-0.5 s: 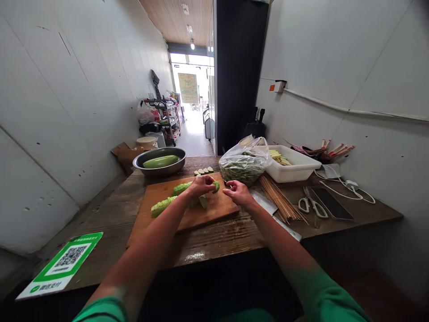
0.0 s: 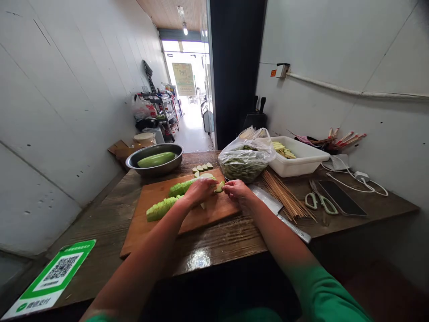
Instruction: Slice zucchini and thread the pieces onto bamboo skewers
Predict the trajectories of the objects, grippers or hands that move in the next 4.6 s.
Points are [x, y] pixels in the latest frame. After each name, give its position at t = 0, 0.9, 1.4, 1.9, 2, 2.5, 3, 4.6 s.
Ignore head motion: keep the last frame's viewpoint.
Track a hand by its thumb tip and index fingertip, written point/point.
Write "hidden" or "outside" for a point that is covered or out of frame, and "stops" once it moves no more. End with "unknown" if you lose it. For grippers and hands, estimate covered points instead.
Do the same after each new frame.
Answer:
bamboo skewer: [224, 187] [203, 181] [195, 193] [197, 192] [198, 192] [199, 193] [199, 191] [232, 179]
half-moon zucchini slice: [219, 187] [191, 175] [178, 173] [181, 173] [182, 174] [187, 175] [188, 177] [232, 172]
left hand: [215, 189]/[219, 185] [187, 179]/[186, 176] [175, 176]/[174, 173] [178, 177]/[177, 175] [178, 177]/[177, 175] [183, 178]/[183, 176] [185, 174]/[188, 173] [213, 189]/[213, 184]
right hand: [221, 189]/[224, 191] [215, 191]/[210, 186] [210, 204]/[202, 196] [210, 204]/[201, 196] [210, 204]/[202, 197] [210, 205]/[203, 197] [206, 202]/[199, 194] [232, 175]/[229, 181]

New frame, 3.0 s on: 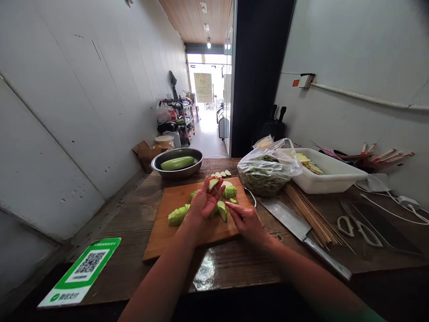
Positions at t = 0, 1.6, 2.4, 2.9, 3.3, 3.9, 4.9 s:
bamboo skewer: [224, 199] [257, 190] [239, 189] [227, 196] [226, 197] [227, 197] [240, 192]
half-moon zucchini slice: [213, 183] [258, 182] [245, 191] [233, 204] [233, 205] [233, 206] [241, 194]
half-moon zucchini slice: hidden hidden [224, 185] [216, 181] [217, 181] [219, 184] [237, 187]
left hand: [210, 180]/[213, 179] [236, 199]/[238, 193] [225, 183]/[219, 181] [212, 180]/[213, 180] [213, 182]/[213, 181] [216, 184]/[217, 183] [231, 184]/[231, 184]
right hand: [231, 212]/[224, 203] [259, 186]/[253, 192] [246, 196]/[242, 202] [235, 209]/[233, 217] [235, 209]/[231, 216] [234, 210]/[230, 218] [242, 199]/[237, 205]

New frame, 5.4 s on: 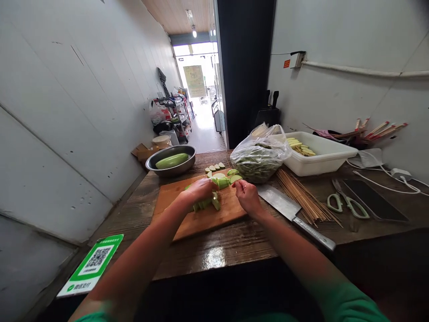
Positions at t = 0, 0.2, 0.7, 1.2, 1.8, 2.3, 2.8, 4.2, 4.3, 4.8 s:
bamboo skewer: [236, 182] [236, 182] [227, 179] [216, 186] [217, 187] [220, 189] [219, 189] [234, 175] stops
half-moon zucchini slice: [236, 180] [236, 180] [230, 183] [222, 193] [222, 194] [224, 194] [223, 195] [236, 178] stops
half-moon zucchini slice: [233, 173] [233, 173] [226, 176] [218, 186] [219, 187] [220, 188] [219, 188] [232, 171] stops
half-moon zucchini slice: hidden hidden [211, 170] [205, 170] [207, 174] [210, 177] [210, 176] [229, 166] stops
half-moon zucchini slice: hidden hidden [218, 202] [218, 202] [218, 202] [218, 202] [218, 202] [218, 202] [219, 203] [206, 181]
left hand: [214, 188]/[214, 182] [214, 194]/[219, 186] [211, 170]/[210, 167] [203, 173]/[202, 171] [204, 175]/[204, 173] [208, 178]/[207, 175] [207, 177]/[207, 175] unknown
right hand: [236, 182]/[232, 189] [236, 182]/[233, 189] [232, 187]/[228, 193] [224, 198]/[222, 204] [225, 198]/[223, 205] [226, 198]/[224, 205] [225, 199]/[222, 205] [236, 182]/[233, 188] stops

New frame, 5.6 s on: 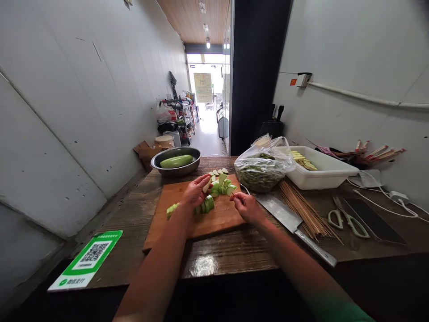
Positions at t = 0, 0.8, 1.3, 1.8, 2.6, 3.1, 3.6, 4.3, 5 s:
bamboo skewer: [227, 190] [226, 197] [226, 187] [221, 192] [219, 196] stops
half-moon zucchini slice: [231, 191] [225, 193] [229, 189] [225, 195] [224, 199] stops
half-moon zucchini slice: [225, 186] [220, 189] [224, 183] [219, 189] [219, 193] stops
half-moon zucchini slice: [222, 181] [220, 182] [221, 179] [214, 186] [214, 190] stops
half-moon zucchini slice: [211, 180] [214, 182] [210, 176] [204, 175] [206, 178] [205, 178] [205, 178] [207, 179] [212, 181]
left hand: [211, 177]/[210, 175] [218, 179]/[218, 181] [211, 180]/[208, 171] [202, 178]/[200, 176] [203, 178]/[202, 177] [202, 179]/[201, 177] [202, 179]/[203, 176] [203, 179]/[203, 178] [209, 182]/[209, 180]
right hand: [233, 198]/[230, 202] [228, 201]/[224, 206] [232, 196]/[228, 201] [230, 203]/[226, 208] [229, 207]/[224, 211] stops

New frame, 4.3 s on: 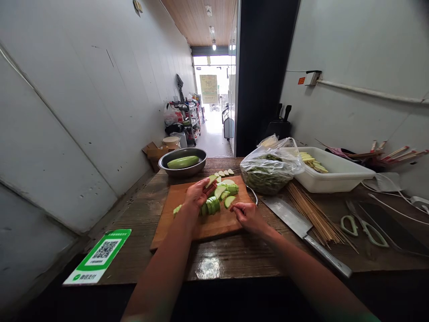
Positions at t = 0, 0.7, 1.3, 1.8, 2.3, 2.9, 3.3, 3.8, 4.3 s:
bamboo skewer: [225, 197] [227, 198] [225, 193] [225, 194] [226, 189] [230, 185] [230, 188] stops
half-moon zucchini slice: [229, 201] [231, 201] [229, 197] [228, 199] [230, 192] [233, 189] [232, 192] stops
half-moon zucchini slice: [225, 195] [227, 195] [225, 191] [224, 193] [225, 186] hidden hidden hidden hidden
half-moon zucchini slice: [220, 191] [222, 191] [221, 186] [219, 188] [221, 182] [225, 178] [227, 180] stops
half-moon zucchini slice: [212, 180] [218, 182] [218, 178] [216, 180] [217, 174] [222, 170] [224, 173] stops
right hand: [235, 209]/[230, 214] [237, 210]/[231, 215] [233, 206]/[228, 211] [232, 207]/[227, 213] [233, 202]/[228, 206] [234, 198]/[230, 205] [235, 200]/[230, 206] stops

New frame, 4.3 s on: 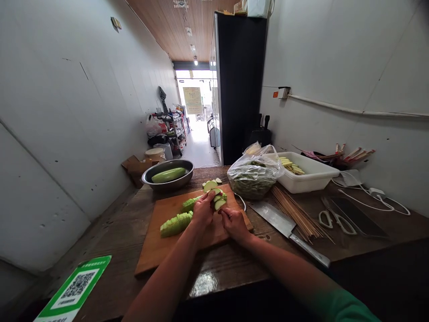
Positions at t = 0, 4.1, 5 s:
bamboo skewer: hidden [261, 226] [243, 221]
right hand: [222, 212]/[218, 219] [262, 224]/[261, 225] [224, 203]/[233, 205]

